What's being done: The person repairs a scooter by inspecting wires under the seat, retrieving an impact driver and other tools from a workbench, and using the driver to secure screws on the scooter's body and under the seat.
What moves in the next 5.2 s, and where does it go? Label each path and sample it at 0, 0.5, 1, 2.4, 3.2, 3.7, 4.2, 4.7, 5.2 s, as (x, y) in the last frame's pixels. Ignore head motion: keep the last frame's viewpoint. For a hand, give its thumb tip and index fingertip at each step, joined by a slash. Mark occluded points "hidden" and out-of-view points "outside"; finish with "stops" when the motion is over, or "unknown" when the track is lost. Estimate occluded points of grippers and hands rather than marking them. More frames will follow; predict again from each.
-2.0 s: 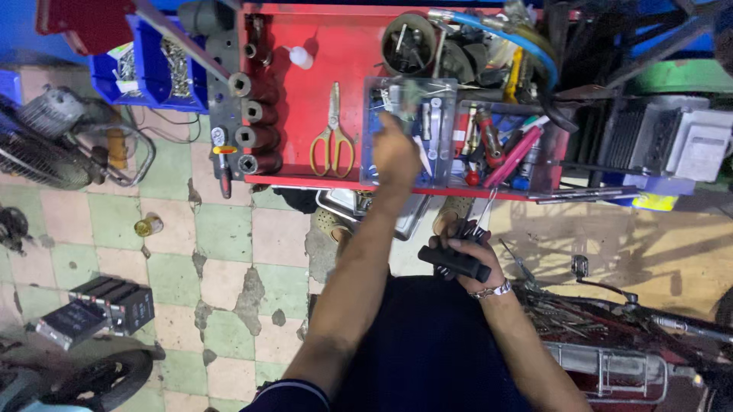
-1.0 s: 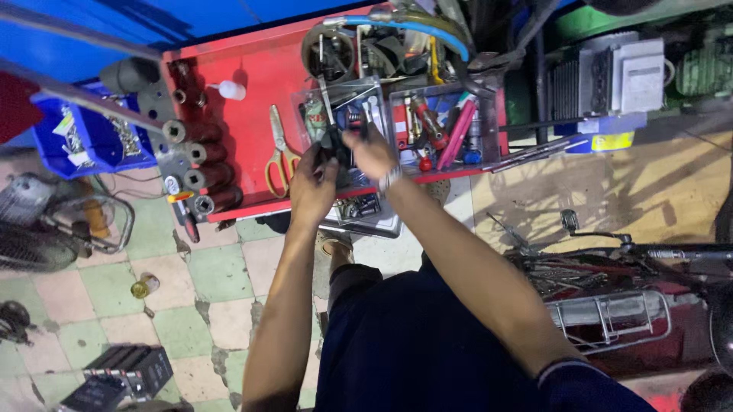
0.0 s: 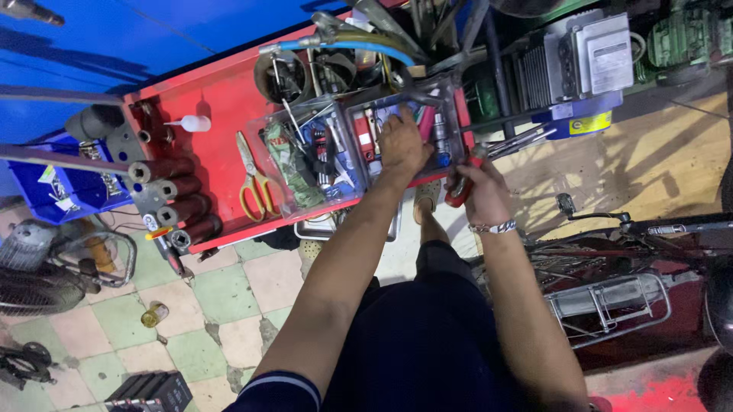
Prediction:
red-handled screwdriver: (462, 187) (442, 203) hidden hidden hidden hidden hidden hidden hidden
long pink tool bundle: (426, 122) (391, 152) (459, 223) (459, 232) (463, 233) (465, 213) (417, 137) (390, 126) (390, 126)
small tool with red ball handle: (394, 170) (394, 170) (394, 170) (442, 161) (431, 151) (428, 150) hidden hidden hidden
long silver driver bit: hidden hidden hidden hidden hidden hidden (369, 162) (293, 228) (136, 393)
left hand: (432, 146)/(403, 108) (407, 157)/(399, 154) (449, 253)/(434, 198) (437, 165)/(428, 150) (402, 153)/(404, 150) (406, 153)/(407, 150) (354, 160)/(357, 154) (271, 230)/(275, 213) (104, 405)/(113, 395)
right hand: (463, 169)/(463, 161) (457, 177)/(443, 172) (450, 214)/(431, 201) (451, 217)/(445, 211) (456, 219)/(450, 213) (452, 199)/(447, 199) (425, 128)/(419, 134) (326, 235)/(320, 243) (161, 383)/(187, 387)

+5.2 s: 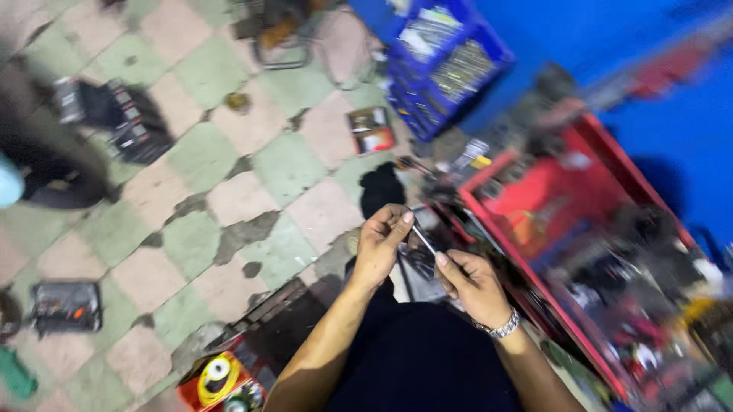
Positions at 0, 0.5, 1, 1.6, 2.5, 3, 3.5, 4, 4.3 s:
long silver driver bit: (423, 238) (204, 169) (61, 14) hidden hidden hidden hidden hidden hidden
left hand: (410, 217)/(415, 218) (173, 166)/(192, 174) (2, 28)/(25, 34) outside outside outside outside outside outside
right hand: (442, 259)/(442, 281) (231, 171)/(243, 189) (81, 8)/(98, 29) outside outside outside outside outside outside

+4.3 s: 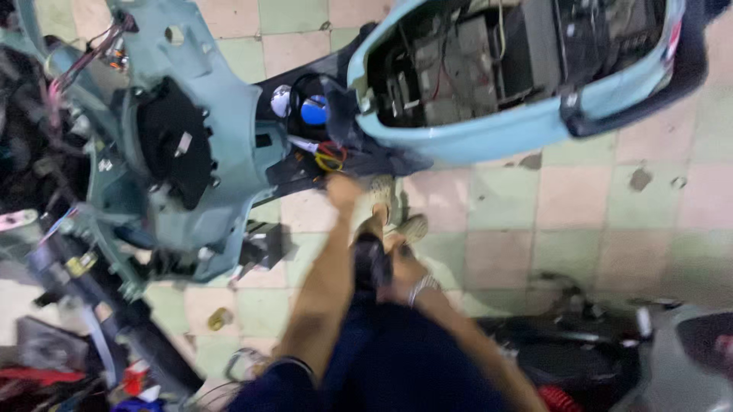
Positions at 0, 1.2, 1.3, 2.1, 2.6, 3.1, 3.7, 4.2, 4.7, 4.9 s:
long silver driver bit: hidden hidden hidden (623, 80) (661, 91) (594, 112) (597, 112) (556, 133) (609, 150) (620, 154)
black and orange impact driver: (376, 265) (536, 221) (562, 196) (701, 154) (701, 174) (611, 177) (624, 195) (646, 194) (692, 116) (694, 129)
left hand: (349, 174)/(343, 178) (526, 142)/(527, 155) (572, 107)/(562, 141) (616, 46)/(625, 71) (670, 57)/(672, 83) (592, 126)/(595, 133) (537, 74)/(541, 88) (601, 116)/(599, 113) (627, 150)/(628, 141) (600, 157)/(597, 158)
right hand: (382, 289)/(394, 253) (632, 209)/(563, 146) (641, 211)/(583, 138) (700, 162)/(712, 126) (706, 182)/(713, 149) (640, 173)/(637, 158) (644, 189)/(638, 173) (651, 202)/(648, 182) outside/(715, 121) outside/(710, 127)

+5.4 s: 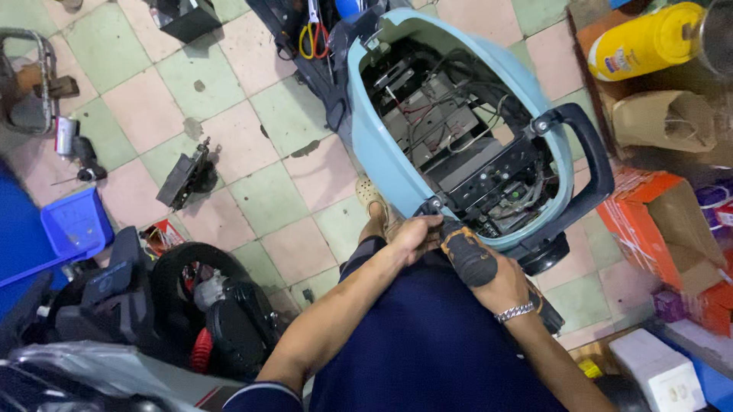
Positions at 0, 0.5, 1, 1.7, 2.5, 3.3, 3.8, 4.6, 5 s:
black and orange impact driver: (470, 256) (471, 235) (466, 222) (464, 221) (613, 171) (616, 136) (591, 123) (600, 120) (610, 121)
left hand: (440, 215)/(448, 218) (436, 212)/(439, 217) (436, 208)/(437, 198) (438, 211)/(442, 195) (480, 162)/(483, 163) (536, 131)/(548, 113) (539, 132)/(546, 120) (546, 130)/(550, 117) (554, 131)/(553, 118)
right hand: (464, 266)/(471, 238) (476, 252)/(483, 240) (485, 226)/(486, 213) (476, 235)/(486, 229) (575, 200)/(576, 194) (594, 166)/(595, 163) (606, 151)/(613, 144) (610, 153)/(612, 149) (615, 155)/(616, 152)

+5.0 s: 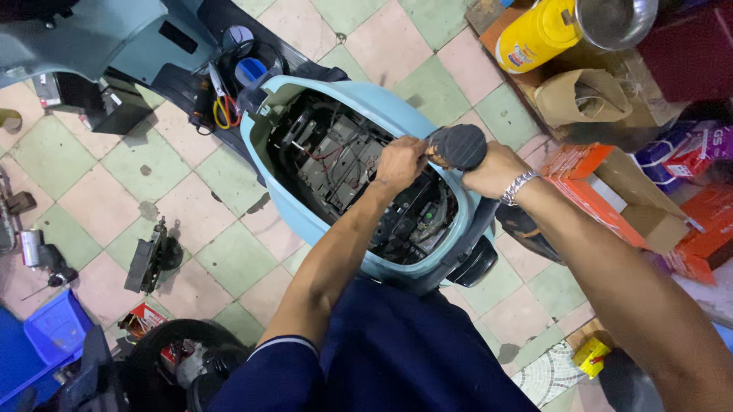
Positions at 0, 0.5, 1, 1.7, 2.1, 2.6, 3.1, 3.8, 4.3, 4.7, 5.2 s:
long silver driver bit: hidden (464, 255) (475, 265) hidden hidden hidden (472, 284) (380, 253) (344, 276) (297, 297) (248, 325)
black and orange impact driver: (459, 148) (541, 268) (514, 301) (507, 304) (506, 303) (513, 306) (541, 323) (457, 332) (365, 365) (299, 353) (255, 385)
handful of dark bolts: hidden hidden hidden hidden hidden hidden hidden (246, 289) (172, 306) (209, 344) (219, 346)
left hand: (426, 160)/(423, 150) (429, 261)/(422, 248) (441, 265)/(428, 280) (464, 268)/(468, 258) (456, 262)/(456, 259) (463, 260)/(463, 258) (467, 289)/(475, 272) (246, 276)/(252, 288) (171, 287)/(181, 293) (203, 324)/(213, 337) (223, 334)/(229, 345)
right hand: (470, 177)/(476, 172) (524, 303)/(520, 295) (493, 320)/(492, 312) (505, 312)/(507, 298) (496, 314)/(494, 291) (498, 321)/(496, 299) (523, 344)/(518, 328) (406, 344)/(414, 307) (326, 401)/(343, 338) (293, 360)/(301, 325) (240, 383)/(253, 357)

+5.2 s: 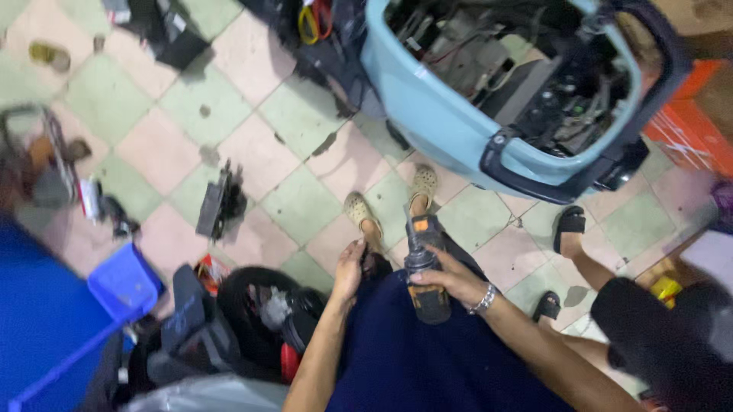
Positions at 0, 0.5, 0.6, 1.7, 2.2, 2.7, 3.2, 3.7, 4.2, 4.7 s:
long silver driver bit: (408, 220) (438, 209) (407, 197) outside outside (57, 33) (19, 8) outside hidden hidden
black and orange impact driver: (426, 280) (456, 276) (428, 261) outside outside (50, 32) outside outside outside hidden
handful of dark bolts: (371, 248) (382, 250) (357, 249) hidden hidden hidden hidden hidden hidden (276, 39)
left hand: (363, 241)/(371, 253) (374, 231)/(383, 235) (350, 228)/(358, 231) (35, 64)/(46, 91) (10, 21)/(20, 52) (85, 55)/(77, 75) (39, 33)/(44, 49) outside (187, 32)/(195, 39) (275, 15)/(272, 29)
right hand: (416, 275)/(411, 256) (436, 264)/(430, 256) (414, 249)/(409, 242) (31, 58)/(53, 76) (57, 46)/(79, 57) (91, 90)/(106, 96) (34, 33)/(52, 43) (42, 9)/(61, 16) (228, 55)/(228, 55) (307, 35)/(320, 26)

